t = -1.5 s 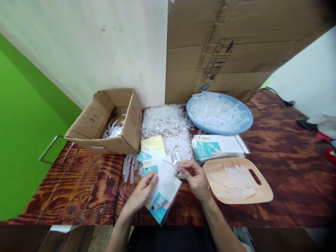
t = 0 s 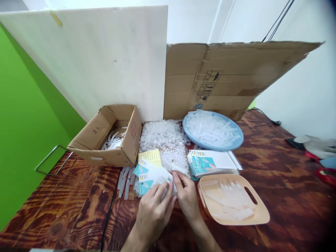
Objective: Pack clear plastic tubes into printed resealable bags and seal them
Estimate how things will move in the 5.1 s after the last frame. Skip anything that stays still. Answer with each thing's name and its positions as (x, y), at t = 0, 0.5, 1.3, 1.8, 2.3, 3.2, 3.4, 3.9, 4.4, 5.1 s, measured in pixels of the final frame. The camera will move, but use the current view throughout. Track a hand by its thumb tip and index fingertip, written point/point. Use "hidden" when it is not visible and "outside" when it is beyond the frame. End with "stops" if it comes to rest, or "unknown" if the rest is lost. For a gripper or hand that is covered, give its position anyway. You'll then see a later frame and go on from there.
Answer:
printed teal and white resealable bag: (169, 190) (169, 217) (168, 209) (166, 203) (168, 199) (158, 178) (160, 177) (163, 180) (161, 184) (161, 193)
white adhesive backing strip: hidden (173, 179) hidden hidden (125, 137) hidden hidden hidden hidden hidden
left hand: (170, 196)/(175, 186) (170, 182)/(173, 180) (169, 179)/(172, 179) (165, 175)/(168, 176) (118, 133)/(117, 132) (163, 182)/(161, 166) (158, 177)/(161, 170) (154, 173)/(157, 171) (152, 197)/(152, 199) (154, 212)/(154, 215)
right hand: (173, 176)/(168, 173) (169, 184)/(165, 188) (165, 181)/(162, 186) (164, 178)/(160, 184) (168, 176)/(163, 174) (167, 179)/(165, 164) (172, 169)/(173, 161) (175, 175)/(172, 173) (173, 197)/(173, 200) (173, 208)/(175, 214)

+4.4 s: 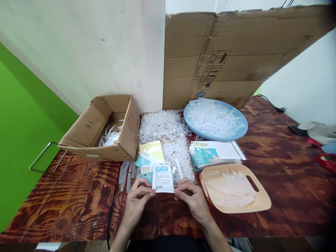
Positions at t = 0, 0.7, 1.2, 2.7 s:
printed teal and white resealable bag: (163, 178) (163, 186) (163, 187) (161, 190)
left hand: (154, 192)/(154, 193) (157, 205)/(157, 207) (158, 204)/(157, 209) (162, 201)/(160, 204)
right hand: (175, 191)/(176, 193) (175, 201)/(178, 205) (175, 199)/(177, 205) (175, 197)/(178, 195)

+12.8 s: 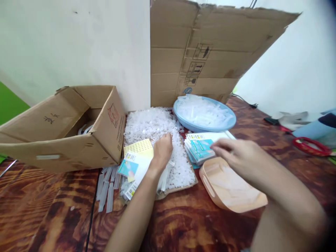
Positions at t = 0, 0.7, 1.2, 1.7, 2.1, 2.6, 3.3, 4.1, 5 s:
printed teal and white resealable bag: (209, 143) (209, 143) (209, 143) (215, 146) (230, 146) (146, 118) (145, 116) (137, 141) (137, 140)
clear plastic tube: hidden hidden hidden (257, 143) (279, 133) (182, 95) (153, 112) (141, 149) hidden
clear plastic tube: hidden hidden hidden hidden hidden hidden hidden (190, 119) (162, 117)
left hand: (170, 137)/(170, 140) (172, 136)/(170, 140) (165, 128)/(168, 137) (169, 122)/(170, 135) (181, 126)/(179, 124) (136, 109)/(138, 114) (143, 114)/(143, 118) (138, 134)/(139, 133) (156, 136)/(160, 136)
right hand: (214, 148)/(213, 154) (217, 179)/(219, 183) unknown

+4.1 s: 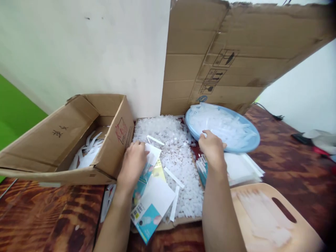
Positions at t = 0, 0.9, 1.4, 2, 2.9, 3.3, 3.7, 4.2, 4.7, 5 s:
clear plastic tube: (205, 135) (175, 137) (166, 138) (163, 138) (163, 142) (168, 140) (169, 147) (171, 134) (165, 140) (168, 137)
left hand: (146, 150)/(148, 148) (166, 154)/(171, 154) (160, 140)/(162, 137) (156, 138)/(153, 130) (162, 140)/(157, 139) (160, 140)/(157, 132) (156, 139)/(155, 132) (166, 145)/(164, 135) (156, 138)/(160, 133) (158, 140)/(160, 135)
right hand: (203, 134)/(201, 134) (173, 138)/(169, 131) (164, 137)/(162, 138) (163, 138)/(162, 141) (165, 138)/(168, 146) (168, 140)/(167, 143) (175, 152)/(170, 148) (166, 135)/(167, 142) (165, 141)/(162, 145) (168, 138)/(171, 133)

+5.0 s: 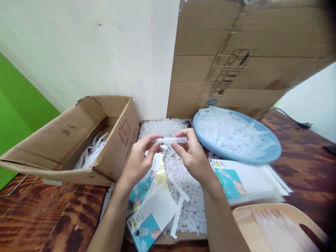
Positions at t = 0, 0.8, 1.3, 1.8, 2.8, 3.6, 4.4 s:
printed teal and white resealable bag: (148, 176) (148, 176) (148, 176) (148, 176) (154, 175) (166, 169) (151, 143)
clear plastic tube: hidden hidden hidden hidden (154, 179) (164, 172) (150, 150)
clear plastic tube: (172, 141) (172, 140) (174, 145) (174, 142) (186, 135) (179, 153) (156, 147)
left hand: (161, 143)/(164, 138) (164, 145)/(165, 140) (174, 154)/(168, 153) (176, 153)/(173, 156) (157, 162)/(150, 162) (162, 147)/(165, 149) (146, 135)/(147, 128)
right hand: (172, 142)/(175, 137) (176, 139)/(175, 129) (174, 140)/(182, 134) (175, 137)/(173, 133) (187, 133)/(188, 127) (181, 142)/(176, 141) (183, 136)/(181, 128)

